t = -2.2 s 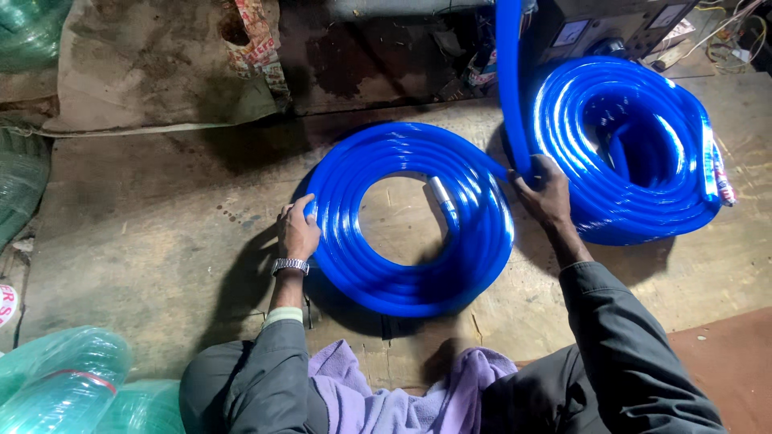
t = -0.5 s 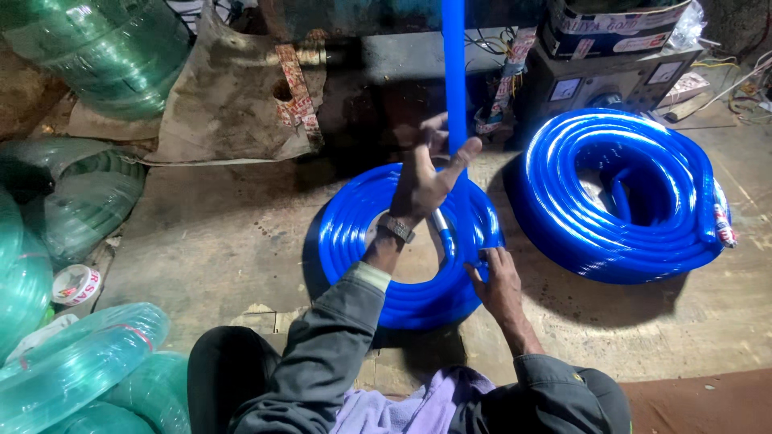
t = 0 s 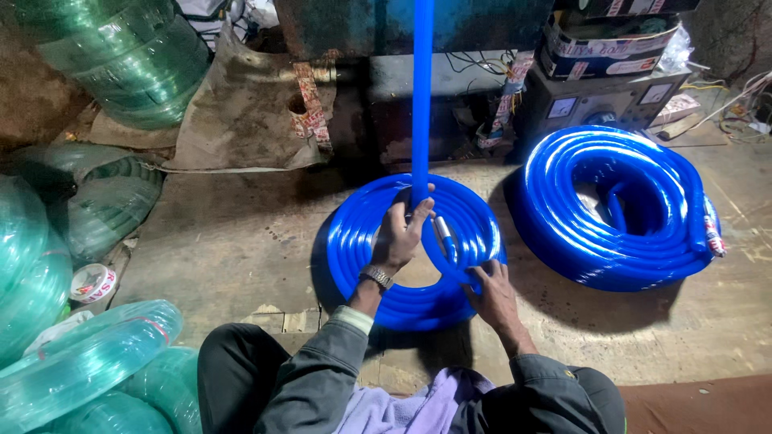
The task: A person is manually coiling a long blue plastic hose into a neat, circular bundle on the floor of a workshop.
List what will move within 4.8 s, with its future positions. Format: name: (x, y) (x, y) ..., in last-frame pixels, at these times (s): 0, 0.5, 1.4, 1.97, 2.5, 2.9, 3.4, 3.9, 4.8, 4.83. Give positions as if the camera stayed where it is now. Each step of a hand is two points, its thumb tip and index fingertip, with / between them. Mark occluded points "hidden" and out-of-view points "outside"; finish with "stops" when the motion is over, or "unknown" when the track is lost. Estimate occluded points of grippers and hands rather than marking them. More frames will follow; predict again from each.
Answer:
long blue plastic hose: (408, 193) (410, 201) (405, 211) (405, 205) (415, 200) (414, 198) (406, 197) (402, 196) (408, 196) (409, 196)
left hand: (431, 198)/(431, 188) (412, 227)/(419, 220) (388, 265)/(399, 255) (382, 268)/(395, 261) (383, 265)/(394, 276) (368, 261)/(366, 260) (364, 258)/(366, 260) (365, 257)/(365, 253) (360, 257)/(363, 272) (359, 256)/(361, 273)
right hand: (464, 289)/(467, 272) (463, 304)/(468, 282) (463, 321)/(471, 291) (451, 316)/(446, 296) (461, 307)/(457, 282) (461, 306)/(459, 283) (458, 305)/(456, 285) (458, 308)/(457, 286) (429, 308)/(427, 293) (431, 307)/(429, 292)

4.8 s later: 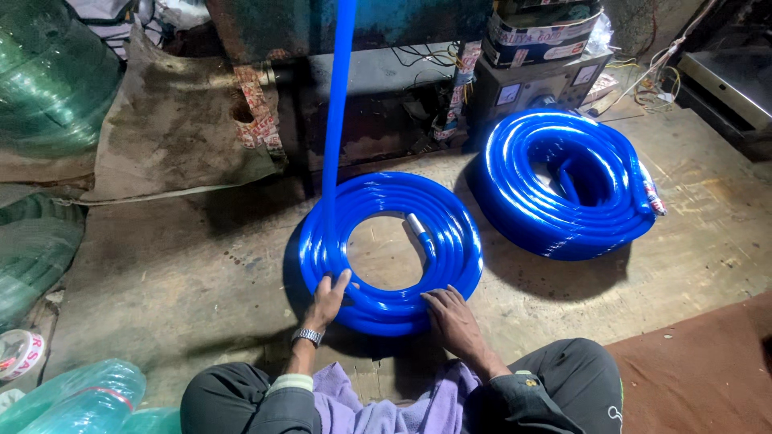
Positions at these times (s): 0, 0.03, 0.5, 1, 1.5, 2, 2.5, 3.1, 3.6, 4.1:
left hand: (347, 269)/(352, 284) (346, 268)/(349, 285) (340, 270)/(319, 269) (336, 274)/(320, 273) (336, 277)/(320, 276) (336, 283)/(318, 271) (333, 284)/(326, 265) (334, 285)/(324, 268) (317, 245)/(315, 231) (321, 253)/(323, 233)
right hand: (426, 309)/(421, 294) (428, 308)/(422, 293) (429, 310)/(424, 303) (425, 319)/(418, 305) (423, 325)/(408, 314) (423, 325)/(408, 313) (423, 326)/(408, 312) (422, 327)/(409, 314) (417, 323)/(406, 311) (373, 315)/(365, 305)

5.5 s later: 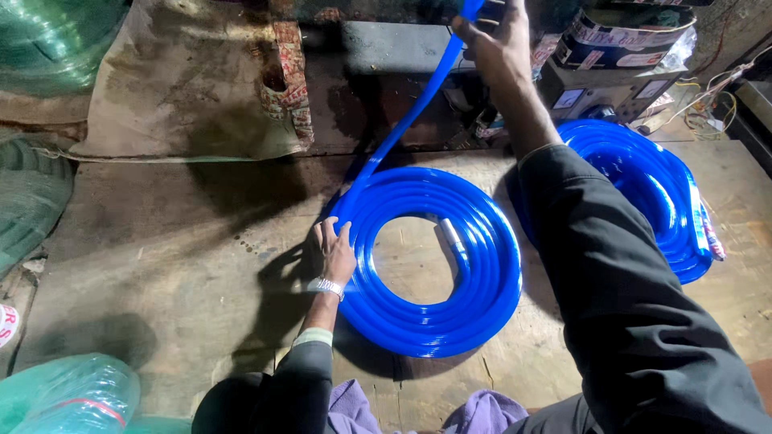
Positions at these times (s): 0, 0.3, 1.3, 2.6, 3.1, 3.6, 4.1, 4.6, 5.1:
left hand: (341, 244)/(350, 223) (341, 245)/(348, 223) (338, 247)/(344, 225) (339, 249)/(342, 226) (322, 234)/(329, 212) (331, 240)/(339, 225) (343, 270)/(345, 253) (323, 258)/(323, 234) (357, 284)/(348, 264)
right hand: (454, 24)/outside (450, 82)/(459, 71) (532, 129)/(546, 116) (486, 193)/(501, 176) (490, 194)/(501, 179) (495, 188)/(511, 174) (506, 184)/(518, 165) (524, 211)/(536, 197) (529, 211)/(537, 194)

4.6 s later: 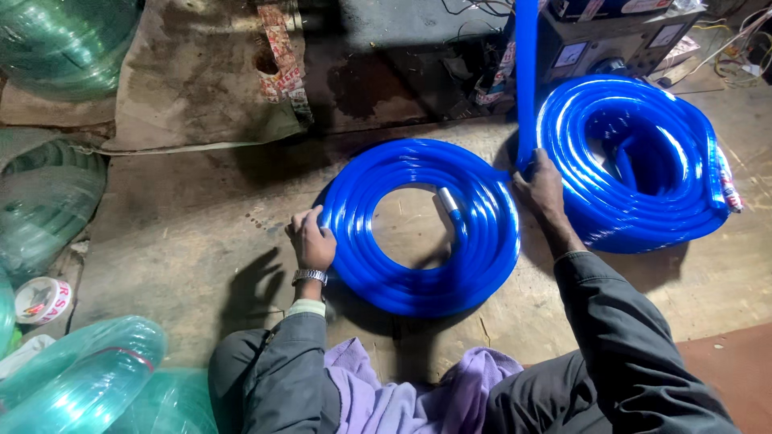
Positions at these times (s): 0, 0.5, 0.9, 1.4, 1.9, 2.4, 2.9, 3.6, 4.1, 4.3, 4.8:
long blue plastic hose: (415, 169) (417, 172) (422, 173) (422, 173) (451, 181) (448, 180) (435, 178) (411, 178) stops
left hand: (323, 229)/(322, 207) (357, 254)/(348, 235) (354, 258)/(346, 236) (387, 219)/(385, 208) (494, 124)/(467, 89) (482, 117)/(474, 97) (408, 172)/(417, 157) (431, 228)/(457, 226) (415, 233)/(439, 232) (412, 235)/(436, 235) (399, 236)/(419, 235)
right hand: (513, 172)/(526, 158) (513, 170)/(521, 153) (524, 192)/(530, 173) (493, 223)/(510, 208) (480, 247)/(487, 227) (479, 255)/(483, 238) (480, 254)/(488, 230) (502, 212)/(510, 213) (502, 219)/(515, 213) (495, 222)/(510, 221) (492, 233)/(506, 229)

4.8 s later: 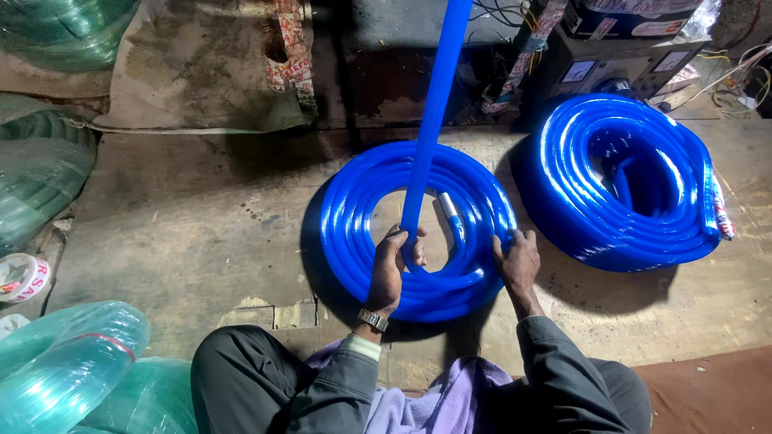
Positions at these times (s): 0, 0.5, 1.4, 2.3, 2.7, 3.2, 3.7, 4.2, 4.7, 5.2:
left hand: (406, 233)/(425, 234) (393, 233)/(413, 234) (387, 237)/(404, 241) (373, 200)/(354, 198) (360, 208)/(350, 207) (364, 208)/(349, 201) (362, 210)/(345, 200) (359, 208)/(339, 196) (355, 216)/(347, 195) (354, 219)/(347, 198)
right hand: (492, 238)/(506, 234) (492, 241)/(506, 228) (438, 298)/(435, 280) (438, 294)/(436, 278) (441, 291)/(437, 278) (442, 296)/(442, 285) (436, 295)/(434, 282) (393, 290)/(392, 277) (391, 291)/(390, 281) (378, 281)/(378, 266)

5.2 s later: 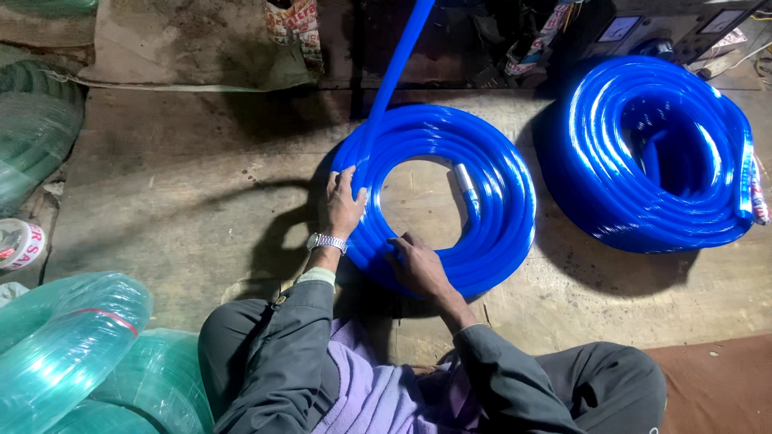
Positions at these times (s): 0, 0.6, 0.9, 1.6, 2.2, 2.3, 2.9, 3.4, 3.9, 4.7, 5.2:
left hand: (363, 190)/(356, 167) (361, 191)/(353, 162) (366, 191)/(368, 170) (362, 195)/(367, 176) (355, 191)/(359, 175) stops
right hand: (388, 257)/(388, 242) (389, 256)/(386, 243) (416, 185)/(417, 176) outside (553, 34)/(569, 20) (556, 47)/(572, 29) (518, 83)/(537, 69) (509, 102)/(534, 89) (499, 115)/(524, 103) (498, 128)/(524, 123) (507, 134)/(531, 135)

